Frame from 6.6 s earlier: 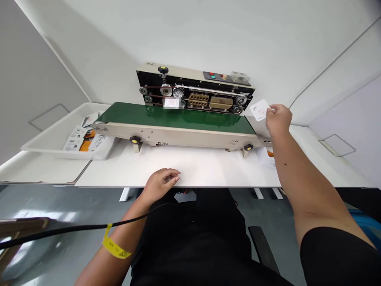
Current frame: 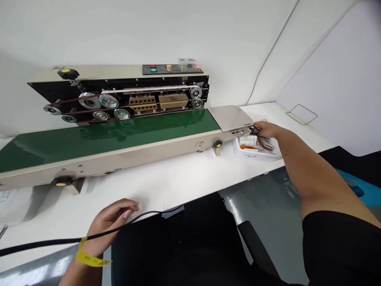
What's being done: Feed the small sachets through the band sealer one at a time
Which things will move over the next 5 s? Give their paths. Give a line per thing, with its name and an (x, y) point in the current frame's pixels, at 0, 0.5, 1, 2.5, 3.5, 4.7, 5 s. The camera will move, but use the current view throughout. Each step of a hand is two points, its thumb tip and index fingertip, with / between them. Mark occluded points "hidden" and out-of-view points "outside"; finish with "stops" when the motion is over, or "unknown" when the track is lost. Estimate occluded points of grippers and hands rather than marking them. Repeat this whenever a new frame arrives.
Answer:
white sachet: hidden hidden (268, 119) (157, 191) (189, 156) (149, 225) (159, 218)
orange sachet: hidden hidden hidden (148, 199) (117, 202) (151, 234) (156, 228)
left hand: (132, 209)/(136, 209) (133, 209)/(136, 209) (132, 209)/(136, 209) (139, 208)/(146, 197) (112, 210)/(122, 207) (140, 238)/(146, 237) (142, 235)/(147, 235)

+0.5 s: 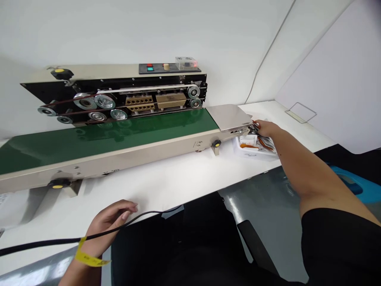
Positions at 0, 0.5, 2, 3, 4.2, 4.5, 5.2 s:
white sachet: hidden (267, 118) (156, 192) (186, 156) (147, 227) (157, 219) (164, 210)
orange sachet: hidden hidden (147, 200) (115, 204) (149, 236) (154, 229) (158, 222)
left hand: (131, 210)/(135, 210) (130, 211)/(134, 210) (137, 209)/(145, 198) (110, 212)/(121, 208) (138, 240)/(145, 239) (140, 236)/(145, 237) (143, 227)/(150, 227)
right hand: (258, 133)/(254, 123) (270, 119)/(272, 115) (173, 189)/(159, 187) (190, 157)/(196, 154) (166, 213)/(164, 193) (169, 210)/(164, 195) (169, 204)/(164, 190)

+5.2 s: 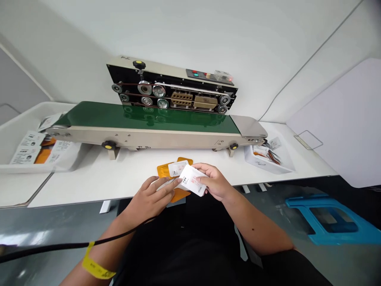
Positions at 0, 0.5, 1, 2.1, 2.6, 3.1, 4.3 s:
white sachet: (193, 180) (213, 149) (246, 114) (204, 109) stops
orange sachet: (179, 194) (167, 185) (155, 176) (149, 167) (162, 177) (240, 110) (194, 108)
left hand: (167, 194)/(172, 196) (159, 186)/(166, 185) (150, 178)/(154, 177) (145, 172)/(146, 173) (155, 179)/(154, 181) (153, 177)/(154, 177) (168, 182)/(166, 167)
right hand: (194, 179)/(189, 169) (217, 152)/(215, 141) (248, 117)/(247, 108) (182, 164)/(178, 159) (167, 178)/(167, 177) (241, 114)/(245, 112) (178, 180)/(174, 165)

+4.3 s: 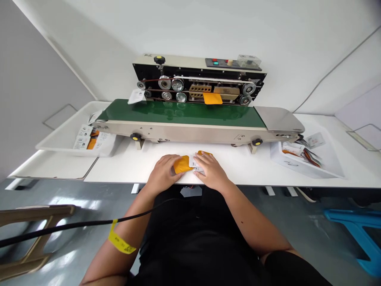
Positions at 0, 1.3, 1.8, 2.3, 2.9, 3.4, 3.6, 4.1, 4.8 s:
orange sachet: (182, 164) (213, 151) (261, 97) (98, 114) stops
white sachet: hidden (183, 164) (183, 164) (186, 164) (181, 162) (178, 164) (185, 167) (264, 99) (232, 99)
left hand: (184, 173)/(183, 158) (179, 178)/(175, 155) (182, 173)/(183, 157) (186, 177)/(188, 160) (178, 168)/(181, 165) (171, 167)/(174, 166) (174, 169)/(176, 163) (172, 167)/(174, 161) (177, 169)/(179, 162)
right hand: (194, 171)/(191, 157) (219, 146)/(218, 141) (268, 103)/(273, 99) (247, 110)/(251, 106) (195, 171)/(191, 162) (192, 163)/(187, 155) (188, 166)/(187, 163) (269, 104)/(270, 99) (209, 160)/(206, 149)

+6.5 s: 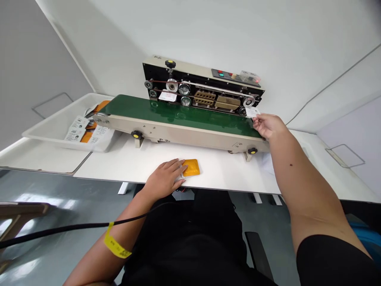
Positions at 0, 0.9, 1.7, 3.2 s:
orange sachet: (190, 168) (189, 179) (195, 159) (245, 109)
white sachet: (180, 177) (184, 183) (168, 159) (167, 161)
left hand: (185, 180)/(187, 167) (186, 185)/(186, 174) (160, 158)/(160, 165) (159, 162)/(158, 169)

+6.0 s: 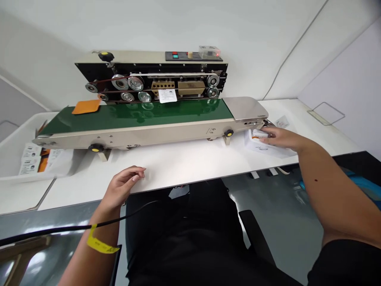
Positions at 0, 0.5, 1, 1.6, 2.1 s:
bunch of white and orange sachets: (260, 134) (259, 139) (279, 136) (176, 167) (152, 177)
left hand: (139, 176)/(143, 171) (138, 176)/(142, 171) (139, 175)/(142, 173) (142, 177)/(146, 172) (164, 183)/(154, 160)

